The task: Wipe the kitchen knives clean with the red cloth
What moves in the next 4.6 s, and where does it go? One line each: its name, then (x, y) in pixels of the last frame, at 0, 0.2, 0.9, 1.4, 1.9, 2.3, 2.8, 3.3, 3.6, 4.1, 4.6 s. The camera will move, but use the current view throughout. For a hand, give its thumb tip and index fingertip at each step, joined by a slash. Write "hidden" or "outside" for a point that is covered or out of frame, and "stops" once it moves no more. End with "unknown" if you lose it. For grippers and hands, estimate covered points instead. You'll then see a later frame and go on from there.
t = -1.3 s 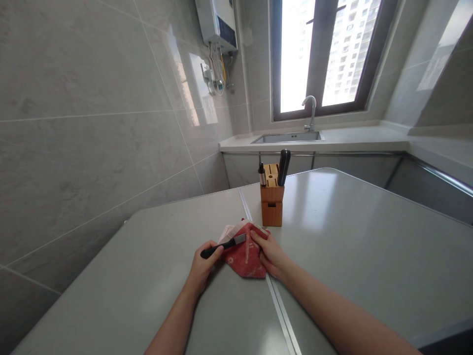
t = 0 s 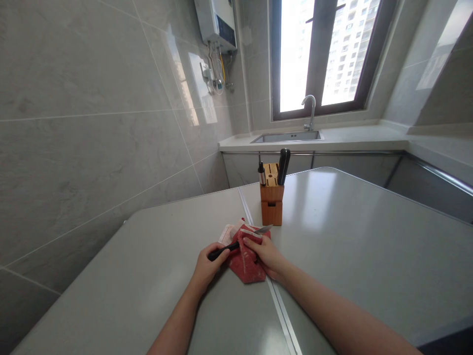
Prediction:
black-handled kitchen knife: (239, 243) (239, 241) (222, 238) (217, 234) (221, 235) (226, 237) (225, 237) (218, 234) (218, 233) (226, 238) (226, 238)
left hand: (231, 251)/(229, 255) (227, 248)/(224, 253) (206, 239)/(202, 242) (202, 237)/(199, 243) (205, 238)/(202, 242) (211, 240)/(209, 243) (209, 239)/(206, 242) (202, 238)/(200, 242) (202, 238)/(200, 242) (210, 239)/(208, 241) (209, 239)/(206, 241)
right hand: (245, 239)/(243, 235) (247, 236)/(246, 234) (253, 229)/(253, 228) (255, 227)/(255, 226) (255, 226)/(254, 226) (255, 227)/(254, 225) (253, 229)/(250, 228) (248, 233)/(247, 230) (247, 235)/(245, 233) (249, 233)/(247, 230) (253, 228)/(249, 230)

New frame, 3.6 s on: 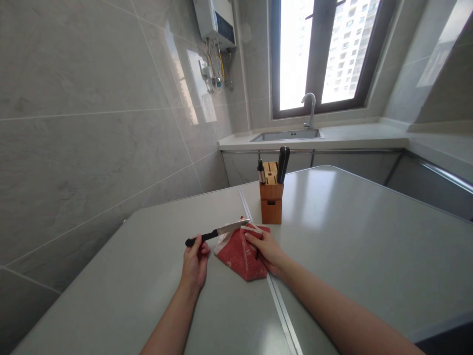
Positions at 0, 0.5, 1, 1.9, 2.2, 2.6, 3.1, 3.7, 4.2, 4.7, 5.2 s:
black-handled kitchen knife: (217, 232) (226, 237) (225, 237) (216, 234) (216, 233) (220, 234) (227, 236) (231, 235) (226, 231) (243, 241) (240, 243)
left hand: (201, 237)/(200, 241) (210, 238)/(207, 240) (208, 237)/(206, 239) (199, 237)/(197, 242) (199, 236)/(198, 242) (202, 237)/(201, 240) (214, 240)/(213, 246) (219, 243)/(218, 251) (214, 241)/(213, 247) (233, 253)/(229, 258) (234, 255)/(233, 259)
right hand: (246, 234)/(244, 231) (248, 231)/(246, 228) (252, 227)/(248, 229) (255, 224)/(252, 228) (255, 224)/(251, 227) (254, 225)/(249, 228) (256, 224)/(254, 225) (257, 222)/(257, 224) (258, 222)/(258, 226) (253, 226)/(252, 226) (243, 240)/(242, 235)

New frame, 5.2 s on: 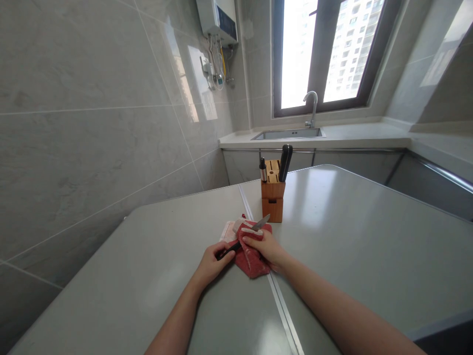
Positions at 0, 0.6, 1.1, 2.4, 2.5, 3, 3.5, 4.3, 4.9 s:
left hand: (235, 253)/(234, 257) (234, 250)/(232, 256) (235, 250)/(236, 256) (232, 246)/(235, 250) (234, 248)/(237, 251) (237, 251)/(242, 248) (235, 250)/(241, 251) (232, 248)/(235, 253) (236, 251)/(242, 250)

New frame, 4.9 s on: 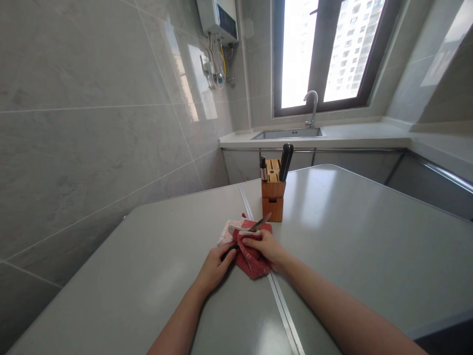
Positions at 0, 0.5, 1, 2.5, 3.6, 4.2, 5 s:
left hand: (236, 250)/(242, 249) (238, 251)/(244, 245) (237, 251)/(243, 246) (234, 248)/(236, 255) (236, 251)/(239, 254) (234, 249)/(237, 255) (234, 248)/(235, 255)

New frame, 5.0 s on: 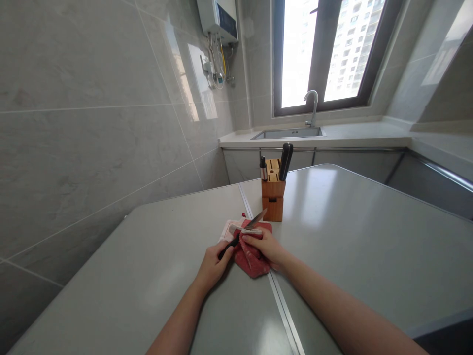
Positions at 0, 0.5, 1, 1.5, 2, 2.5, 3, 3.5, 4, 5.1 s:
left hand: (234, 248)/(235, 255) (237, 250)/(242, 251) (234, 249)/(237, 255) (234, 248)/(237, 254) (233, 248)/(233, 257) (232, 247)/(232, 255) (233, 247)/(234, 256) (230, 245)/(230, 256) (232, 246)/(232, 257) (237, 252)/(241, 243)
right hand: (244, 237)/(243, 232) (243, 238)/(243, 237) (244, 237)/(243, 236) (243, 237)/(242, 236) (243, 237)/(243, 232) (244, 237)/(244, 233) (242, 238)/(242, 235) (243, 238)/(241, 234) (243, 237)/(242, 234) (243, 250)/(244, 241)

